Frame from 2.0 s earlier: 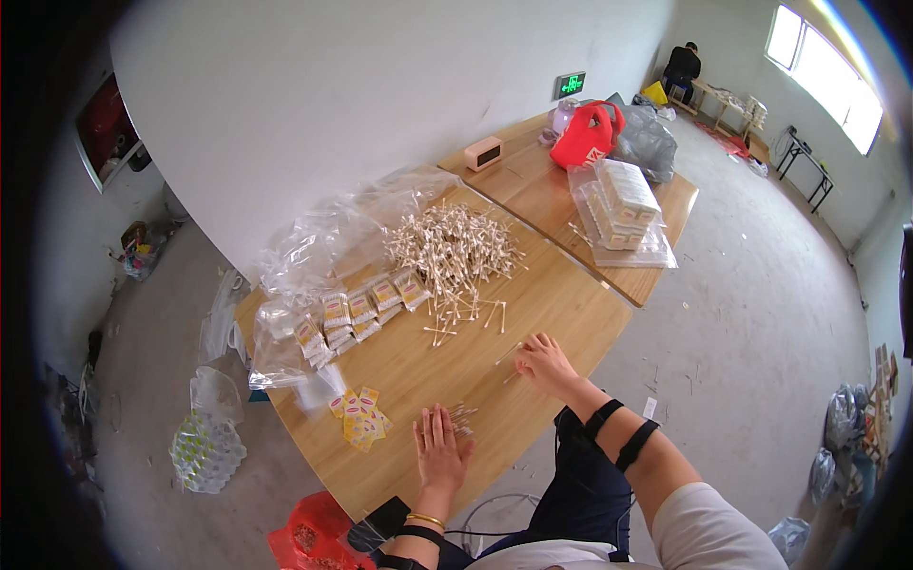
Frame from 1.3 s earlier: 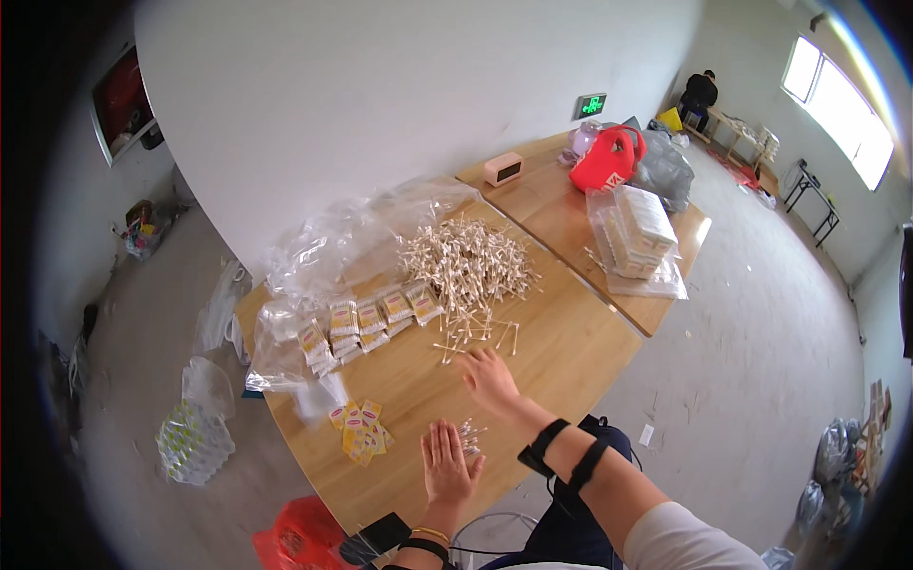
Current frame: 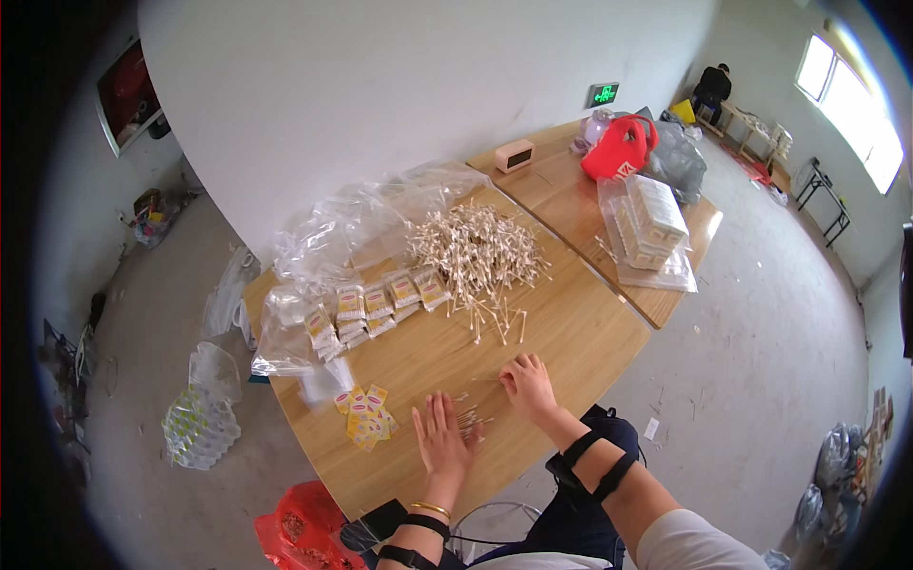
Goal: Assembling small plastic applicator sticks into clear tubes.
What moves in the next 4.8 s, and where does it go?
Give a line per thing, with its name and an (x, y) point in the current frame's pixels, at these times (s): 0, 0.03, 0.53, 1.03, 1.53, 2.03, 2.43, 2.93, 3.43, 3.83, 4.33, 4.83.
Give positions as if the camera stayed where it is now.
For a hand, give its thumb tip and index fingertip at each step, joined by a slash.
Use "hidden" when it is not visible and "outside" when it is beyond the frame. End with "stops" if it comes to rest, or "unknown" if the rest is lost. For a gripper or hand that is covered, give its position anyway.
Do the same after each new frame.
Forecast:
bunch of cotton swabs: (469, 423) (470, 423) (469, 424) (455, 427) (458, 427) (454, 417) (453, 409) (458, 418) (457, 421) (455, 420) (453, 416) (468, 435)
left hand: (480, 426)/(443, 395) (479, 425)/(442, 393) (471, 426)/(440, 396) (446, 424)/(408, 396) (454, 446)/(413, 416) (488, 445)/(452, 409) (484, 429)/(442, 396) (476, 433)/(450, 395) (473, 448)/(438, 411) (469, 476)/(441, 443) (478, 460)/(452, 428) (485, 463)/(456, 430)
right hand: (500, 382)/(500, 380) (502, 379)/(502, 378) (468, 382)/(467, 380) (480, 401)/(474, 386) (514, 395)/(508, 385) (501, 403)/(498, 391) (496, 407)/(494, 391) (495, 412)/(495, 393) (496, 408)/(493, 394) (475, 432)/(463, 417) (477, 430)/(461, 413) (485, 440)/(478, 414)

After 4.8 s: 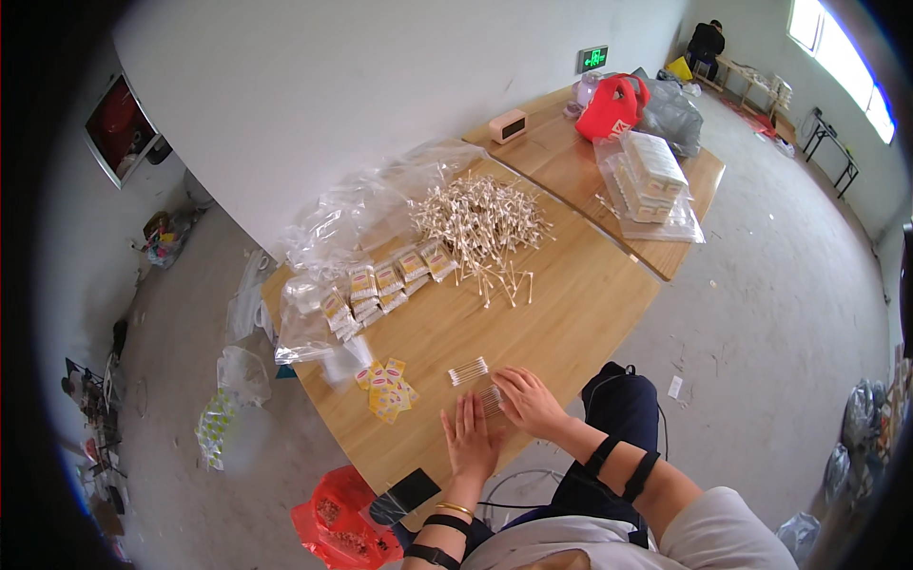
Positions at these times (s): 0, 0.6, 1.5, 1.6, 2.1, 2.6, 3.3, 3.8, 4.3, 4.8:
bunch of cotton swabs: (486, 400) (480, 410) (483, 409) (486, 404) (480, 411) (459, 431) stops
yellow label card: hidden hidden hidden hidden hidden hidden (381, 387) (380, 408) (450, 429) (456, 432)
left hand: (505, 427)/(475, 396) (498, 425)/(457, 397) (489, 399)/(464, 368) (490, 394)/(465, 362) (467, 407)/(440, 382) (385, 412)/(374, 411) (376, 387)/(371, 393) (373, 408)/(370, 409) (439, 422)/(434, 416) (375, 456)/(370, 459)
right hand: (504, 403)/(495, 378) (487, 432)/(486, 385) (478, 432)/(483, 386) (479, 431)/(484, 385) (477, 433)/(482, 386) (464, 449)/(466, 404) (460, 452)/(462, 408) stops

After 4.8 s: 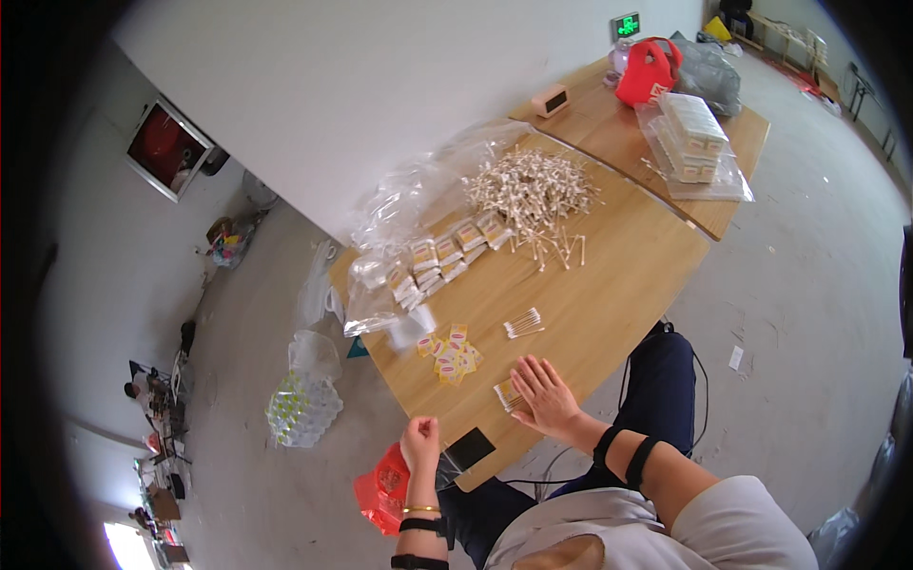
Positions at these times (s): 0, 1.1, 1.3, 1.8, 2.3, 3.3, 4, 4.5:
bunch of cotton swabs: (511, 393) (459, 465) (450, 462) stops
yellow label card: (511, 390) (459, 451) (450, 461) stops
bunch of cotton swabs: (524, 323) (524, 323) (524, 323) (524, 323) (524, 323) (540, 347) (542, 350) hidden
left hand: (436, 419)/(431, 423) (460, 455)/(455, 459) (432, 456)/(427, 457) (434, 453)/(444, 462) (425, 449)/(417, 447) (561, 379)/(536, 346) (563, 370)/(536, 337) unknown
right hand: (513, 414)/(515, 370) (464, 474)/(452, 437) (468, 472)/(460, 426) (474, 474)/(460, 431) (532, 373)/(529, 346) (537, 304)/(538, 301) (577, 300)/(572, 295) (562, 279)/(575, 259)

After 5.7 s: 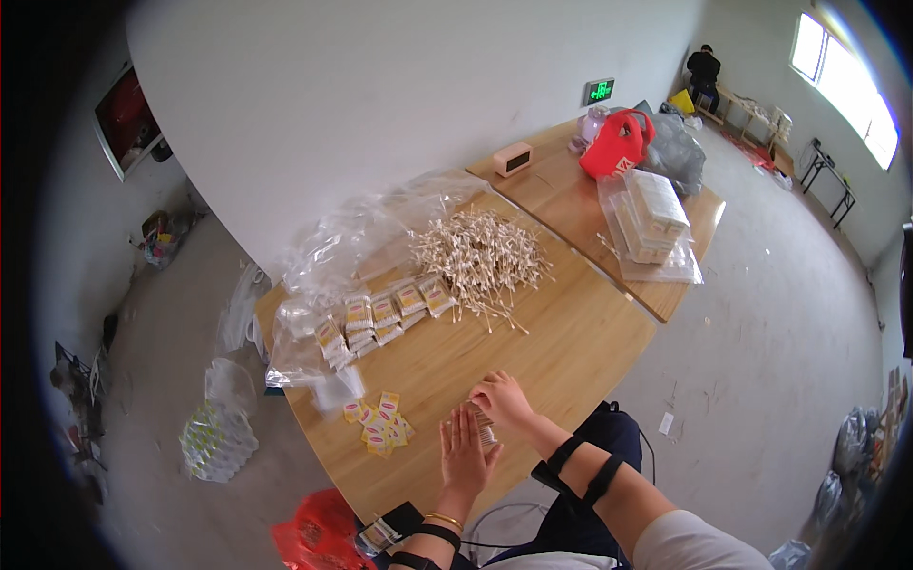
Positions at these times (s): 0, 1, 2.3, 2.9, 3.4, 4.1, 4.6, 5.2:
bunch of cotton swabs: (481, 426) (475, 427) (472, 436) (467, 439) (473, 437) (470, 439) (479, 447) (477, 448)
right hand: (474, 398)/(473, 395) (479, 398)/(469, 390) (496, 401)/(494, 391) (497, 402)/(496, 391) (496, 400)/(496, 391) (484, 438)/(473, 426) (494, 430)/(480, 416) (506, 452)/(504, 416)

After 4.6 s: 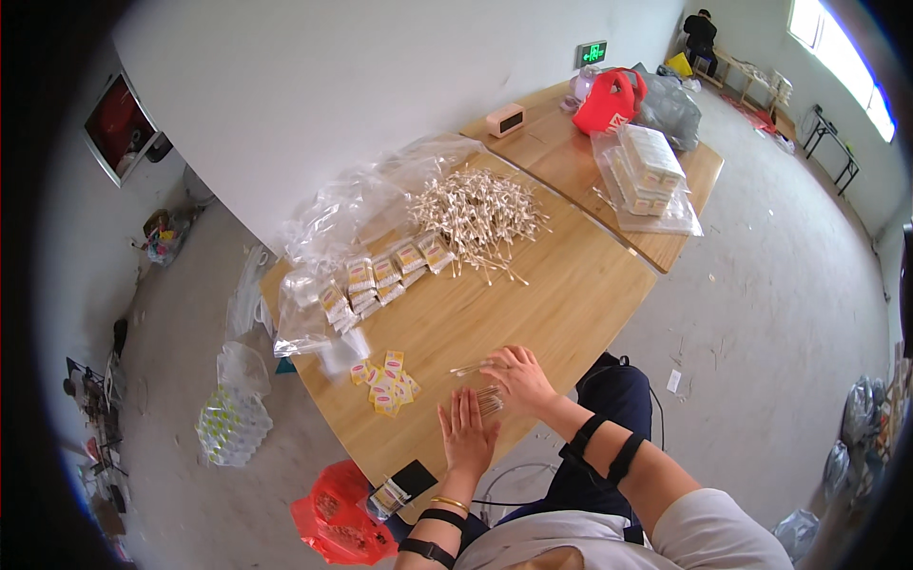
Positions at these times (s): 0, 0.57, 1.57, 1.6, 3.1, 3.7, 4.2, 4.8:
bunch of cotton swabs: (484, 402) (482, 402) (474, 406) (473, 407) (413, 478) (400, 488) (393, 494) hidden
right hand: (498, 384)/(484, 371) (511, 407)/(508, 370) (481, 426)/(487, 380) (477, 427)/(481, 381) (437, 480)/(417, 448) (419, 499)/(400, 464) (422, 504)/(403, 462) (498, 374)/(499, 346)

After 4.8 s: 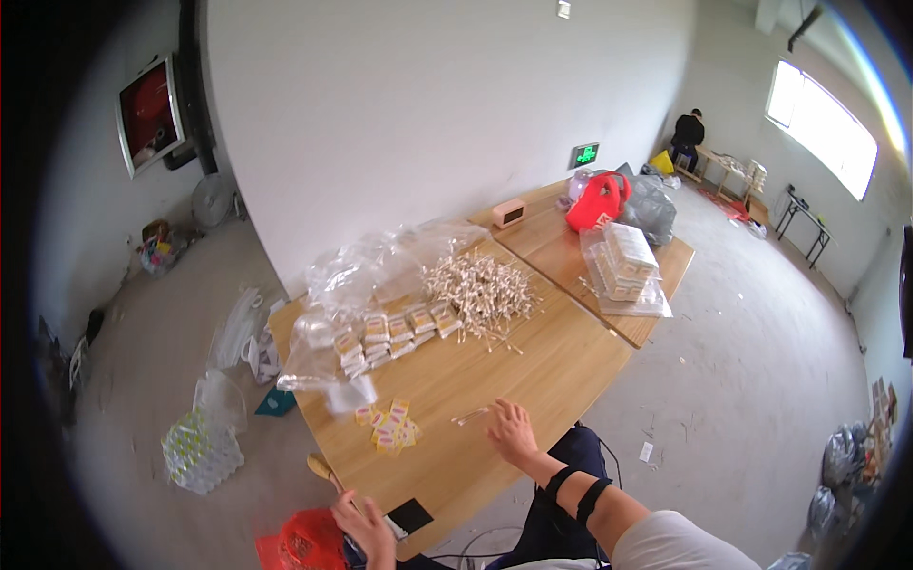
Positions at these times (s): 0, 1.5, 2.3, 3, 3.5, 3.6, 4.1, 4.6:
left hand: (370, 500)/(353, 495) (480, 468)/(466, 438) (465, 411)/(461, 405) (442, 415)/(442, 410) (470, 447)/(449, 411) (472, 447)/(446, 413) (472, 441)/(452, 408) (474, 439)/(461, 410)
right hand: (486, 431)/(489, 406) (485, 418)/(486, 410) (500, 430)/(496, 405) (517, 407)/(519, 404) (514, 395)/(514, 390) (498, 398)/(498, 393) (497, 416)/(495, 404) (494, 420)/(492, 413)

